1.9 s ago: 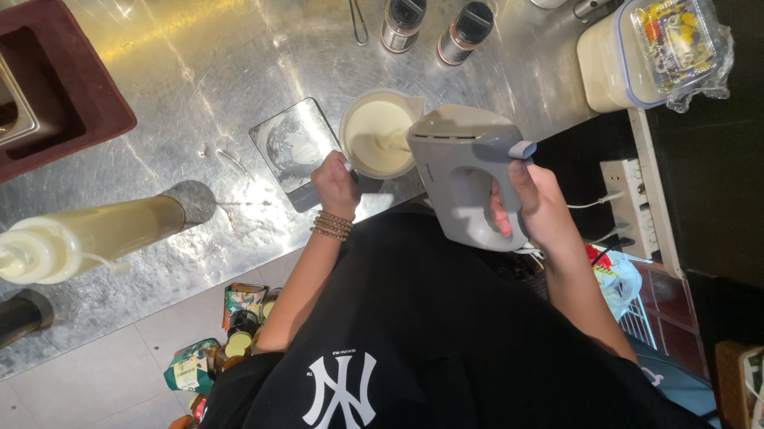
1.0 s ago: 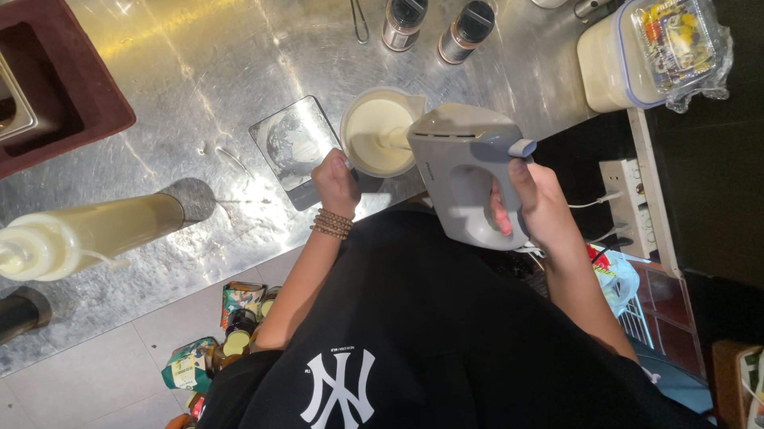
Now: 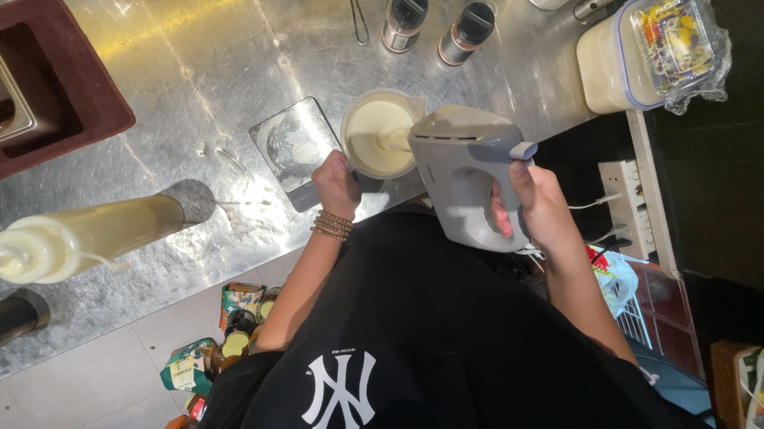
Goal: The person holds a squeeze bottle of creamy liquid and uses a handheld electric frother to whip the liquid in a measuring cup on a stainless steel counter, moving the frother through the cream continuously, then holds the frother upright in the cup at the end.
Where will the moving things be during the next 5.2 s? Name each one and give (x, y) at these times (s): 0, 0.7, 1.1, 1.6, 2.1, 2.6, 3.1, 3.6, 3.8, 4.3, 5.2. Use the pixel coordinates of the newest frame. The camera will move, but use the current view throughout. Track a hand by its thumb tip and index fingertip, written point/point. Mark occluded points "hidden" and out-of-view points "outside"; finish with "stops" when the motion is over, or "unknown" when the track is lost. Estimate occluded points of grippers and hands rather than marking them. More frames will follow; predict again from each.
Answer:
grey electric hand mixer: (466, 174) (468, 173) (470, 173) (467, 143) (455, 147) (466, 142) (456, 140) (451, 136) (454, 128) (449, 143) (453, 145)
right hand: (521, 163)/(497, 193) (523, 162)/(498, 193) (527, 161)/(501, 192) (486, 128)/(491, 161) (483, 133)/(488, 162) (505, 115)/(508, 159) (505, 117)/(501, 158) (501, 117)/(494, 160) (485, 116)/(486, 158) (483, 137)/(493, 173) (488, 141)/(486, 173)

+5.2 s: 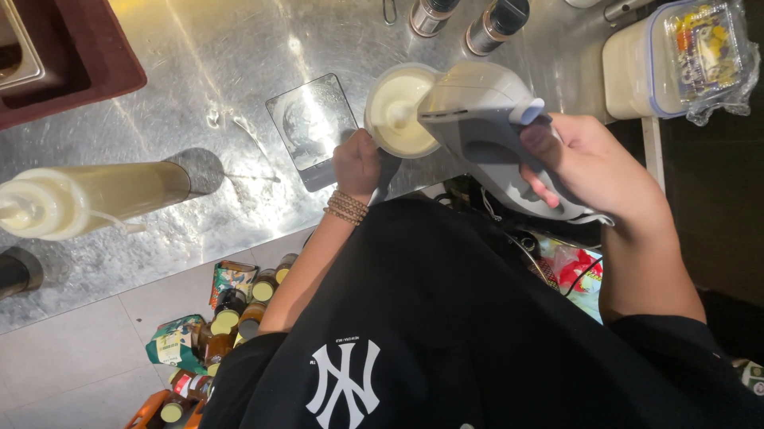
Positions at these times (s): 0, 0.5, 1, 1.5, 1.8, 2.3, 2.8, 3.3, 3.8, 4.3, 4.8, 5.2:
grey electric hand mixer: (492, 133) (495, 122) (480, 144) (489, 135) (455, 169) (463, 167) (489, 161) (503, 129) (485, 151) (493, 146) (505, 136) (503, 126)
left hand: (368, 134)/(371, 151) (367, 135)/(370, 151) (369, 132)/(371, 148) (369, 137)/(374, 150) (370, 139)/(375, 148) (364, 141)/(376, 144) (374, 147)/(376, 164) (380, 144)/(382, 161) (378, 143)/(383, 157) (374, 141)/(379, 157) stops
right hand: (533, 132)/(521, 166) (534, 114)/(526, 153) (530, 128)/(523, 169) (532, 143)/(512, 166) (487, 211)/(481, 220) (475, 224)/(469, 214) (523, 173)/(521, 195) (569, 105)/(538, 146) (531, 140)/(518, 174) (549, 125)/(525, 161) (556, 117)/(530, 156) (564, 96)/(531, 139)

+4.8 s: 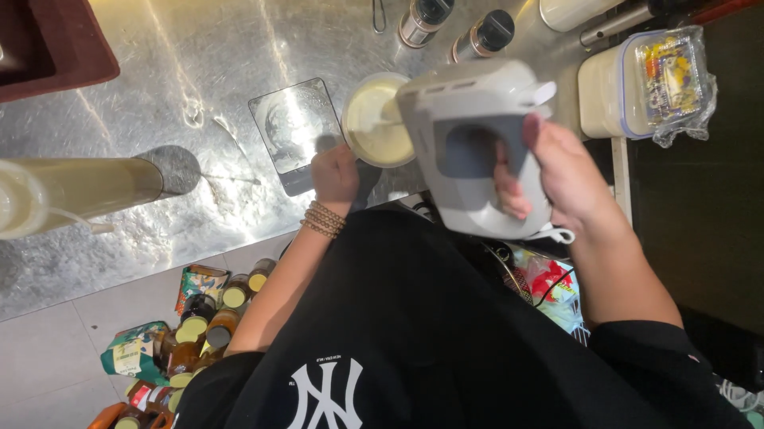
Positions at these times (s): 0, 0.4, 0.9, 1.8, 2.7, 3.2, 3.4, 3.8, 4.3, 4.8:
grey electric hand mixer: (475, 145) (473, 135) (453, 156) (450, 160) (457, 150) (466, 143) (463, 149) (454, 164) (476, 141) (452, 168)
right hand: (523, 129)/(499, 165) (532, 108)/(500, 149) (478, 156)/(475, 179) (483, 153)/(481, 185) (498, 133)/(486, 170) (507, 130)/(491, 173) (509, 129)/(492, 166) (493, 150)/(484, 181) (535, 116)/(500, 156) (490, 148)/(480, 184)

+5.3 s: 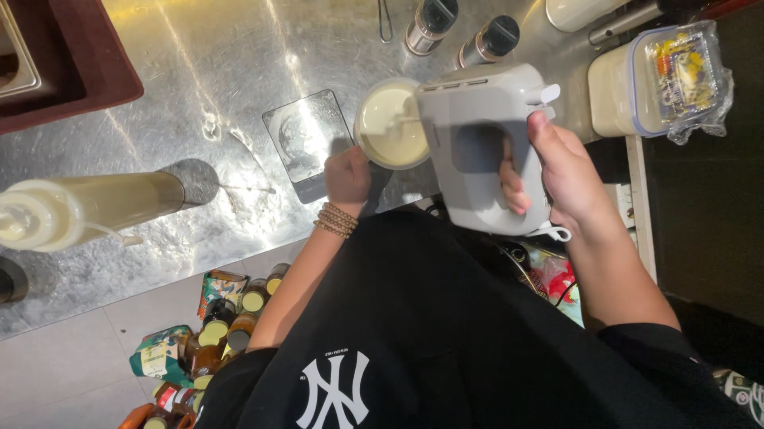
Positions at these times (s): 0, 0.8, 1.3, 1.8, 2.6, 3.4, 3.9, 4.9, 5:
grey electric hand mixer: (485, 145) (467, 165) (487, 143) (458, 168) (481, 146) (456, 172) (480, 153) (465, 191) (464, 191)
right hand: (539, 119)/(505, 158) (502, 146)/(493, 181) (544, 115)/(510, 155) (488, 156)/(483, 184) (528, 124)/(503, 163) (483, 162)/(483, 191) (534, 131)/(503, 166) (513, 183)/(485, 208) (513, 185)/(484, 208)

